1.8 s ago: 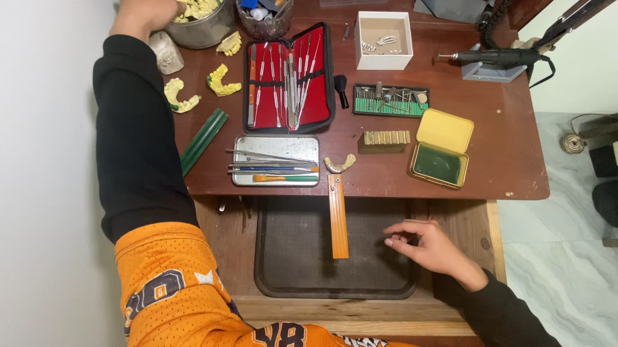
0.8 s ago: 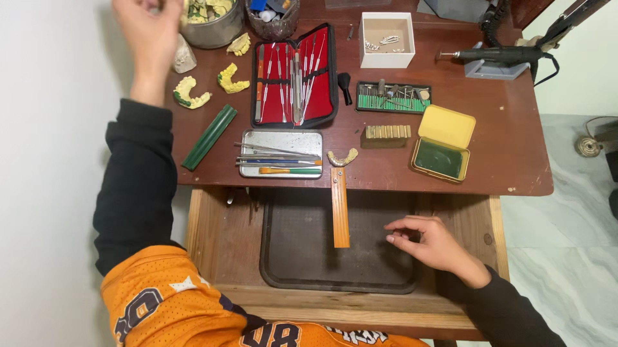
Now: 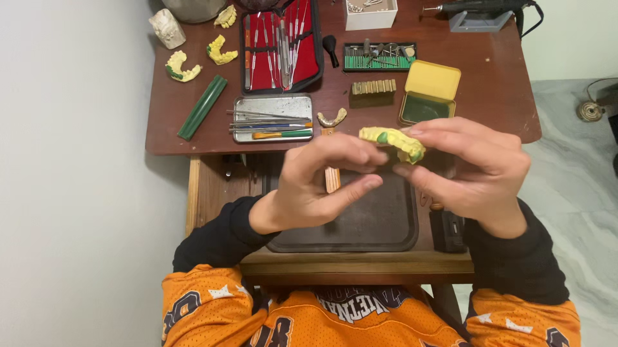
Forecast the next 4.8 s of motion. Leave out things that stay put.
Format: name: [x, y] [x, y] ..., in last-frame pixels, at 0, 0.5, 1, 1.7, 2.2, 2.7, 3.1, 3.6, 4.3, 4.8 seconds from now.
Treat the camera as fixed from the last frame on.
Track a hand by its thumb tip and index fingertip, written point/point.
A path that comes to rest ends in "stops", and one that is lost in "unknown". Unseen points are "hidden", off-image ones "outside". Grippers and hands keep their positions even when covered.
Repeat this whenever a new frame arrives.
yellow dental cast with two green wax teeth: [392, 141] [384, 189] [383, 206] [379, 205] [383, 210] [387, 221] [383, 208] [387, 229] [363, 222] [367, 228]
left hand: [377, 184]/[364, 160] [370, 209]/[367, 180] [367, 256]/[371, 190] [375, 264]/[369, 183] [346, 267]/[367, 181] [330, 233]/[377, 193] [335, 239]/[365, 180] [368, 276]/[370, 223] [349, 216]/[345, 212] [350, 236]/[355, 243]
right hand: [395, 163]/[416, 138] [393, 195]/[399, 164] [396, 208]/[407, 178] [403, 191]/[403, 178] [410, 208]/[410, 197] [416, 243]/[425, 213] [410, 220]/[416, 197] [410, 212]/[413, 195] [381, 214]/[382, 204] [390, 231]/[382, 219]

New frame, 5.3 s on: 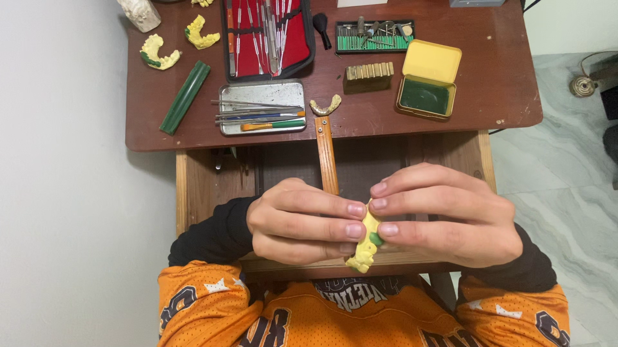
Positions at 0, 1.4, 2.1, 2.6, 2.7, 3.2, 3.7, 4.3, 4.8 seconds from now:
yellow dental cast with two green wax teeth: [367, 239] [359, 225] [353, 242] [354, 193] [349, 186] [354, 194] [353, 191] [343, 187] [337, 188]
left hand: [352, 240]/[354, 246] [350, 242]/[354, 248] [349, 249]/[349, 271] [362, 178]/[355, 168] [363, 188]/[349, 159] [365, 199]/[349, 164] [357, 188]/[348, 184] [354, 186]/[339, 174] [334, 176]/[330, 177]
right hand: [384, 238]/[381, 224] [390, 245]/[380, 236] [389, 258]/[381, 247] [503, 123]/[509, 122] [526, 146]/[527, 153] [470, 173]/[466, 167] [451, 176]/[450, 173] [457, 166]/[459, 167] [494, 183]/[501, 189]

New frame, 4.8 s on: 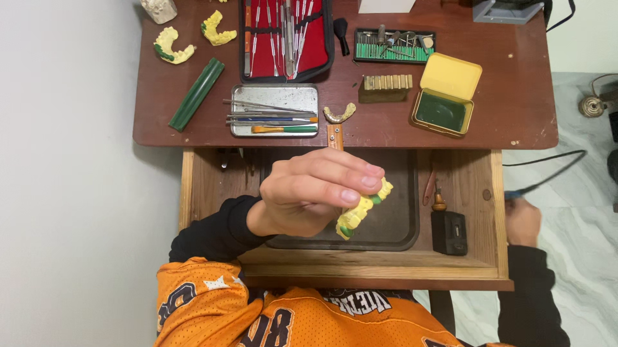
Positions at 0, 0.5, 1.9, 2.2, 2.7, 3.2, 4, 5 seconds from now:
yellow dental cast with two green wax teeth: [360, 210] [358, 134] [360, 106] [345, 157] [338, 169] stops
blue and green soldering iron: [512, 195] outside [509, 111] [510, 111] [506, 114] [508, 112] [516, 111] [514, 112]
ridged gold block: [385, 88] [385, 88] [385, 88] [385, 88] [385, 88] [385, 88] [397, 86] [387, 48]
green tray of rotary bits: [394, 45] [394, 45] [394, 45] [394, 45] [394, 45] [394, 45] [394, 45] [409, 33]
left hand: [357, 197]/[355, 199] [371, 141]/[364, 118] [355, 106]/[364, 87] [340, 150]/[339, 151] [314, 165]/[336, 166] [318, 164]/[334, 163] [384, 105]/[389, 70] [375, 21]/[372, 13]
right hand: [500, 201]/[507, 207] outside [506, 106]/[508, 106] [507, 106]/[510, 107] [504, 108]/[507, 110] [505, 108]/[509, 108] [516, 107]/[517, 108] [515, 107]/[516, 108]

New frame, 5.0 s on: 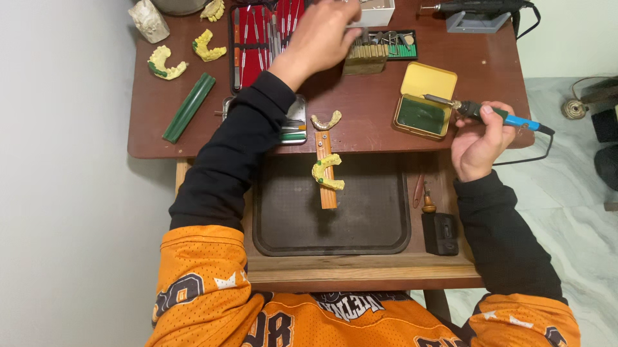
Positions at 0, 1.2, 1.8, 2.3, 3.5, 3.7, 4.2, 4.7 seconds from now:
blue and green soldering iron: [487, 114] [485, 112] [484, 112] [484, 114] [480, 110] [452, 109] [435, 109] [414, 118]
yellow hinged tin of green wax: [425, 100] [425, 100] [425, 100] [425, 100] [415, 102] [389, 110] [354, 108] [353, 111]
ridged gold block: [366, 59] [365, 59] [365, 59] [363, 62] [331, 35] stops
left hand: [353, 34]/[349, 27] [319, 75]/[321, 75] [332, 91]/[328, 84] [344, 64]/[342, 56] [384, 123]/[386, 117] [370, 131]/[365, 125] [338, 119]/[334, 118] [326, 202]/[314, 145]
right hand: [487, 109]/[488, 109] [485, 108]/[486, 109] [483, 109]/[485, 110] [484, 108]/[485, 110] [481, 106]/[480, 110] [450, 103]/[452, 106] [424, 106]/[429, 106] [395, 112]/[404, 109]

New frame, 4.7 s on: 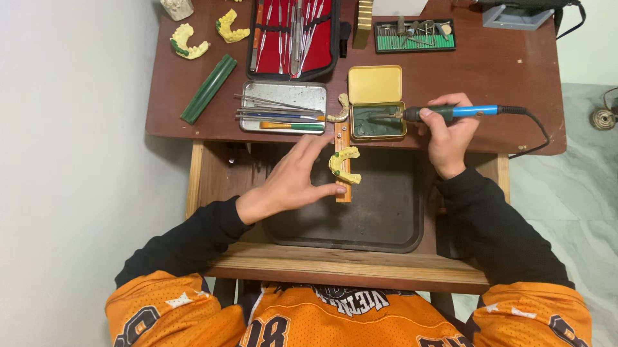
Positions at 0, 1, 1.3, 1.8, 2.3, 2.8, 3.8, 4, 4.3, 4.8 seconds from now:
yellow dental cast with two green wax teeth: [341, 166] [348, 155] [348, 155] [352, 157] [353, 158] [354, 157] [354, 158] [354, 158] [351, 155] [341, 158]
blue and green soldering iron: [441, 114] [440, 113] [440, 113] [440, 114] [439, 115] [441, 114] [442, 116] [440, 116] [453, 116] [467, 156]
left hand: [343, 195]/[335, 134] [351, 174]/[345, 132] [352, 176]/[350, 138] [353, 176]/[354, 137] [354, 176]/[356, 135] [355, 176]/[356, 135] [355, 177]/[356, 137] [354, 177]/[356, 137] [352, 174]/[351, 133] [355, 175]/[329, 135]
right hand: [422, 106]/[431, 104] [421, 107]/[430, 106] [421, 106]/[430, 106] [421, 107]/[430, 107] [421, 108]/[430, 107] [422, 107]/[431, 107] [423, 108]/[432, 108] [422, 109]/[432, 109] [439, 109]/[445, 108] [458, 164]/[457, 141]

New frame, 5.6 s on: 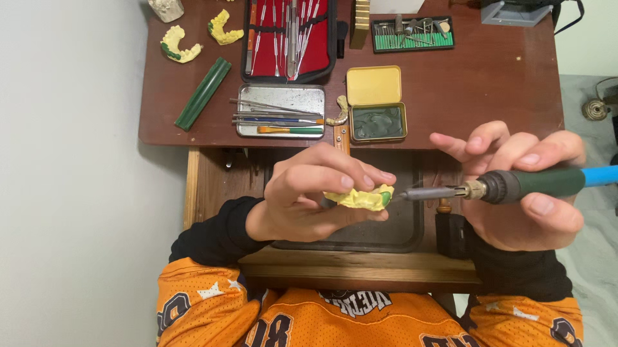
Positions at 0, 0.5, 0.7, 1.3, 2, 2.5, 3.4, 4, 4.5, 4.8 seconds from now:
yellow dental cast with two green wax teeth: [361, 199] [353, 199] [353, 199] [355, 200] [355, 202] [355, 204] [355, 206] [355, 205] [360, 185] [349, 90]
blue and green soldering iron: [536, 184] [532, 189] [531, 190] [529, 190] [528, 191] [528, 192] [527, 193] [527, 191] [554, 149] [492, 111]
left hand: [380, 221]/[351, 186] [378, 214]/[344, 187] [377, 212]/[344, 186] [379, 217]/[346, 189] [380, 218]/[347, 189] [380, 221]/[347, 193] [381, 222]/[348, 194] [380, 223]/[349, 195] [374, 207]/[350, 177] [362, 110]/[341, 78]
right hand: [530, 201]/[529, 168] [525, 207]/[526, 176] [526, 208]/[525, 176] [523, 207]/[524, 176] [521, 207]/[522, 176] [521, 208]/[522, 177] [522, 210]/[521, 180] [522, 208]/[521, 177] [546, 164]/[556, 127] [478, 116]/[484, 101]

